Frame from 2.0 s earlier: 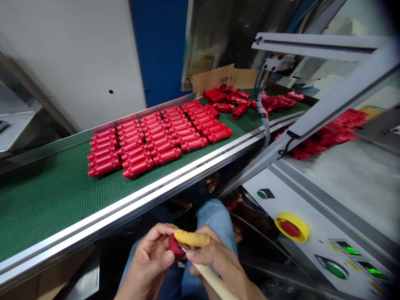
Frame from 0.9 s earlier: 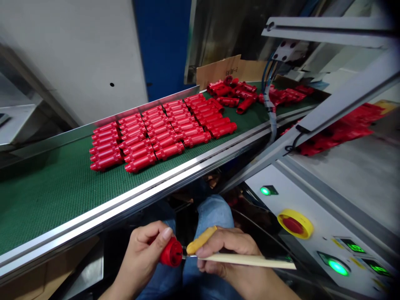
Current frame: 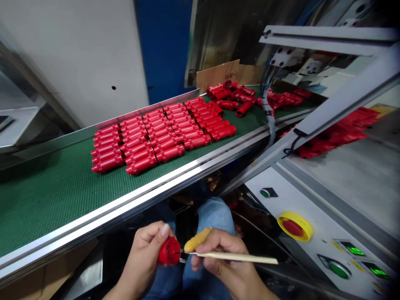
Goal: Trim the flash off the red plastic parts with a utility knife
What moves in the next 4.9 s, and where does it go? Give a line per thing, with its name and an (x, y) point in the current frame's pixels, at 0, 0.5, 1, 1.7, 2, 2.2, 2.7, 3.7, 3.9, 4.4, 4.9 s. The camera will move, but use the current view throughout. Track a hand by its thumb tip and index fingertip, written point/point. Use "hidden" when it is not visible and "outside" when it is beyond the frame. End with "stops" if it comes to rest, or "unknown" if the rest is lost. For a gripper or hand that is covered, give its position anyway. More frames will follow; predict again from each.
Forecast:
red plastic cylindrical part: (169, 251) (169, 250) (170, 249) (171, 250) (170, 249) (172, 252) (167, 244) (170, 242) (172, 231) (169, 228) (169, 229)
cream utility knife: (231, 257) (227, 244) (220, 250) (220, 240) (241, 229) (225, 279) (235, 289) (207, 239) (224, 276) (225, 282) (224, 279)
left hand: (170, 225)/(173, 248) (168, 221)/(176, 244) (169, 223)/(174, 244) (172, 223)/(173, 246) (173, 222)/(175, 246) (177, 223)/(177, 250) (170, 217)/(172, 239) (172, 224)/(173, 226) (166, 221)/(172, 213) (165, 220)/(162, 208) (166, 221)/(163, 208)
right hand: (203, 264)/(198, 258) (206, 238)/(199, 240) (201, 243)/(196, 247) (200, 237)/(197, 244) (201, 237)/(198, 240) (193, 258)/(182, 257) (191, 265)/(192, 271) (177, 238)/(184, 260) (187, 244)/(189, 256) (201, 269)/(191, 255) (198, 263)/(189, 258)

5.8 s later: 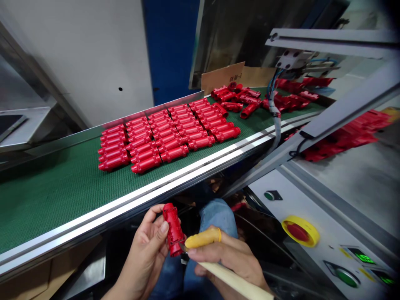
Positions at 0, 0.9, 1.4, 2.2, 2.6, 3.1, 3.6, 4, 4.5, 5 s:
red plastic cylindrical part: (173, 229) (174, 231) (177, 240) (177, 243) (188, 232) (186, 238) (186, 240) (186, 241) (184, 241) (192, 242)
cream utility knife: (230, 278) (224, 286) (221, 290) (264, 264) (235, 261) (232, 270) (229, 272) (233, 274) (229, 272) (257, 256)
left hand: (171, 220)/(167, 208) (169, 220)/(168, 210) (178, 221)/(190, 218) (178, 222)/(192, 221) (178, 230)/(185, 223) (184, 241)/(180, 230) (185, 243)/(180, 233) (186, 246)/(179, 234) (185, 245)/(178, 235) (178, 241)/(177, 233)

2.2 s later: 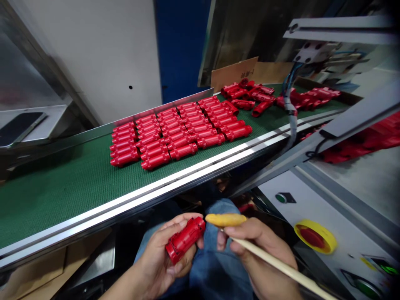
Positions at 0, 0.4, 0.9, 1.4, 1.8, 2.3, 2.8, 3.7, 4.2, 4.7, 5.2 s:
red plastic cylindrical part: (186, 239) (197, 230) (195, 235) (194, 237) (195, 238) (193, 238) (201, 240) (203, 245) (198, 239) (190, 230) (190, 239)
cream utility knife: (278, 266) (245, 261) (243, 270) (240, 272) (244, 274) (239, 272) (270, 257) (272, 246) (283, 245) (249, 232) (246, 226)
left hand: (186, 220)/(200, 219) (187, 227)/(193, 220) (193, 238)/(188, 227) (194, 240)/(188, 230) (195, 243)/(188, 231) (194, 242)/(187, 232) (188, 237)/(186, 230) (184, 243)/(188, 229) (181, 237)/(183, 226) (179, 238)/(172, 221) (177, 221)/(185, 234)
right hand: (227, 243)/(226, 235) (211, 241)/(208, 232) (207, 251)/(203, 242) (208, 249)/(205, 243) (210, 253)/(207, 245) (207, 251)/(203, 245) (224, 238)/(221, 234) (254, 239)/(245, 236) (256, 234)/(247, 233) (210, 228)/(210, 238) (209, 225)/(209, 232)

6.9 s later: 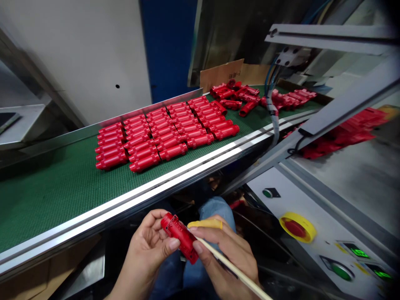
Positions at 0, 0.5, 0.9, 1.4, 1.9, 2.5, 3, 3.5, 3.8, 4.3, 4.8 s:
red plastic cylindrical part: (180, 238) (180, 239) (179, 239) (176, 235) (183, 245) (183, 246) (178, 237) (181, 243) (178, 240) (182, 244) (180, 244)
cream utility knife: (230, 266) (226, 267) (224, 269) (226, 273) (250, 257) (250, 263) (254, 268) (222, 273) (213, 272) (244, 268) (263, 254)
right hand: (198, 245)/(192, 235) (198, 246)/(191, 235) (197, 245)/(190, 236) (205, 251)/(196, 244) (201, 237)/(196, 234) (201, 238)/(195, 236) (208, 248)/(203, 239) (199, 256)/(191, 244) (195, 258)/(189, 242) (205, 249)/(200, 236) (238, 252)/(223, 242)

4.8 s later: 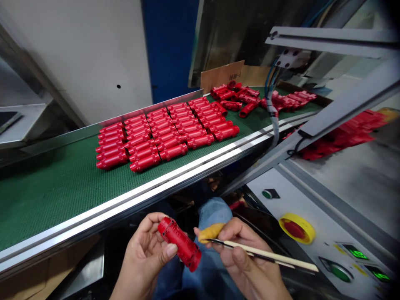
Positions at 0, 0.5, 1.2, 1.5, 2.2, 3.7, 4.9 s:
red plastic cylindrical part: (179, 243) (178, 240) (173, 236) (172, 235) (171, 231) (171, 235) (170, 229)
cream utility knife: (262, 254) (253, 270) (223, 277) (219, 278) (209, 279) (254, 262) (241, 248)
left hand: (178, 240)/(168, 221) (177, 238)/(167, 219) (171, 236)/(159, 217) (172, 237)/(159, 217) (170, 231)/(157, 215) (167, 230)/(158, 211) (168, 229)/(156, 210)
right hand: (237, 252)/(223, 242) (215, 250)/(211, 238) (212, 268)/(201, 253) unknown

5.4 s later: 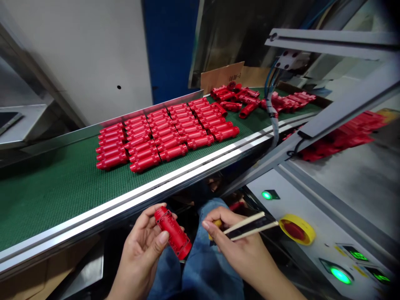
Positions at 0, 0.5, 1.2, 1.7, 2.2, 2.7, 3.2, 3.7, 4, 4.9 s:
red plastic cylindrical part: (173, 232) (174, 234) (175, 236) (176, 237) (175, 238) (179, 239) (177, 239) (177, 240) (176, 239) (170, 236)
cream utility knife: (245, 228) (240, 262) (230, 265) (238, 232) (243, 237) (235, 268) (220, 271) (241, 238) (255, 231) (258, 245)
left hand: (167, 227)/(163, 207) (171, 234)/(160, 213) (172, 237)/(162, 215) (171, 237)/(162, 214) (170, 236)/(162, 214) (174, 235)/(164, 214) (173, 237)/(163, 215) (172, 234)/(163, 214) (171, 234)/(168, 211) (178, 241)/(171, 224)
right hand: (205, 222)/(205, 229) (197, 244)/(191, 231) (193, 249)/(185, 232) (216, 227)/(204, 224) (235, 240)/(221, 239) (202, 260)/(193, 242) (196, 263)/(187, 244) (214, 237)/(201, 232) (236, 235)/(224, 243) (209, 244)/(202, 242)

